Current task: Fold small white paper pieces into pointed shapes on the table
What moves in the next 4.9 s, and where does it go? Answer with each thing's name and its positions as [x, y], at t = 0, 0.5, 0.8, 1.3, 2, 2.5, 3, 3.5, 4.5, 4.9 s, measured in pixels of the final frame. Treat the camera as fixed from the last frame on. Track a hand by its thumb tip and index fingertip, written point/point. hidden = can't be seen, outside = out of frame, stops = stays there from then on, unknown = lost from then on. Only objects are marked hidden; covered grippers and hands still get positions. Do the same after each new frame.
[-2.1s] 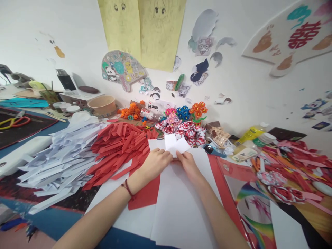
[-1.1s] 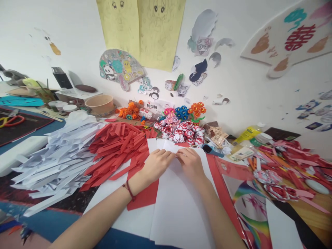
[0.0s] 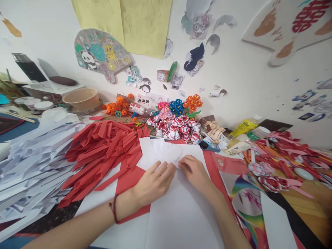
small white paper piece: [174, 159] [173, 162] [171, 162] [174, 163] [173, 163] [172, 163] [172, 163] [171, 163] [170, 164] [164, 164]
left hand: [167, 176]/[175, 167] [166, 178]/[172, 169] [165, 179]/[172, 168] [164, 177]/[173, 167] [164, 180]/[171, 168] [164, 180]/[171, 168] [164, 180]/[171, 168] [163, 179]/[171, 168] [163, 176]/[169, 165] [157, 171]/[160, 165]
right hand: [181, 163]/[179, 167] [182, 166]/[177, 161] [180, 182]/[173, 165] [178, 185]/[176, 166] [179, 184]/[177, 168] [180, 186]/[173, 170] [180, 187]/[173, 170] [179, 186]/[173, 170] [179, 186]/[172, 168] [180, 178]/[166, 165]

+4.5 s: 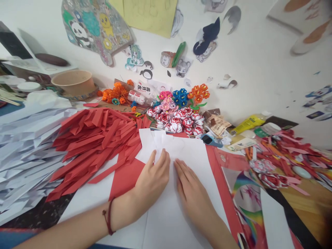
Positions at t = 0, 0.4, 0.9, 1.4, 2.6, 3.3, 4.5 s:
small white paper piece: [172, 158] [165, 158] [170, 159] [174, 159] [176, 159] [176, 162] [183, 167]
left hand: [164, 170]/[170, 159] [157, 165]/[161, 158] [157, 166]/[159, 160] [159, 163]/[161, 160] [163, 159]/[163, 162] [165, 159]/[166, 160] [178, 169]/[180, 173]
right hand: [181, 181]/[175, 163] [182, 173]/[168, 159] [193, 177]/[177, 164] [197, 178]/[185, 166] [193, 171]/[187, 165] [191, 172]/[183, 171] [183, 172]/[180, 165]

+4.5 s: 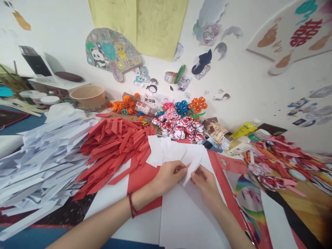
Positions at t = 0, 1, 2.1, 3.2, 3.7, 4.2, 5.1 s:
small white paper piece: [191, 168] [181, 171] [177, 167] stops
left hand: [187, 169]/[188, 173] [176, 160]/[176, 164] [175, 157]/[177, 158] [175, 158]/[176, 157] [175, 159]/[176, 157] stops
right hand: [191, 172]/[187, 166] [183, 165]/[187, 173] [184, 158]/[184, 160] [185, 161]/[179, 156] [184, 161]/[178, 157] stops

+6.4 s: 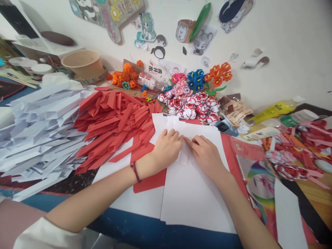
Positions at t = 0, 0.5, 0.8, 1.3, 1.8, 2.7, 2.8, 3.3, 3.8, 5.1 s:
small white paper piece: [183, 151] [184, 152] [184, 152] [183, 150] [182, 150] [188, 130] [186, 129] [187, 132] [185, 148] [182, 152]
left hand: [178, 143]/[183, 139] [173, 146]/[177, 143] [173, 147]/[177, 146] [182, 139]/[176, 139] [184, 138]/[183, 142] [179, 132]/[180, 134] [178, 135]/[180, 134] [177, 127]/[177, 133] [178, 138]/[177, 142] [179, 142]/[179, 142]
right hand: [193, 145]/[184, 139] [194, 146]/[184, 139] [196, 147]/[185, 141] [193, 147]/[188, 148] [192, 140]/[193, 148] [199, 135]/[198, 140] [199, 136]/[198, 143] [195, 140]/[196, 149] [192, 140]/[191, 146] [191, 146]/[184, 141]

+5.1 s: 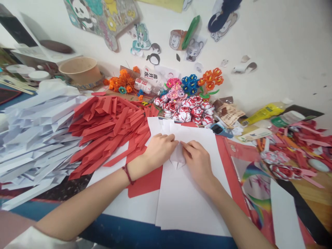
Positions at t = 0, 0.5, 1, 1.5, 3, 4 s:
right hand: [186, 148]/[180, 143] [185, 147]/[179, 145] [187, 148]/[180, 144] [188, 149]/[180, 144] [188, 153]/[183, 151] [183, 152]/[181, 144]

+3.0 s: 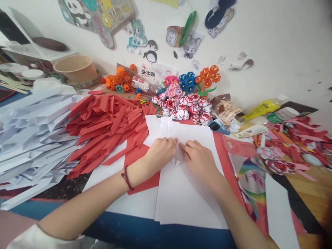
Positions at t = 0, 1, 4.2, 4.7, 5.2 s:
right hand: [186, 150]/[181, 149] [181, 150]/[179, 142] [183, 149]/[183, 148] [184, 149]/[182, 148] [185, 151]/[183, 153]

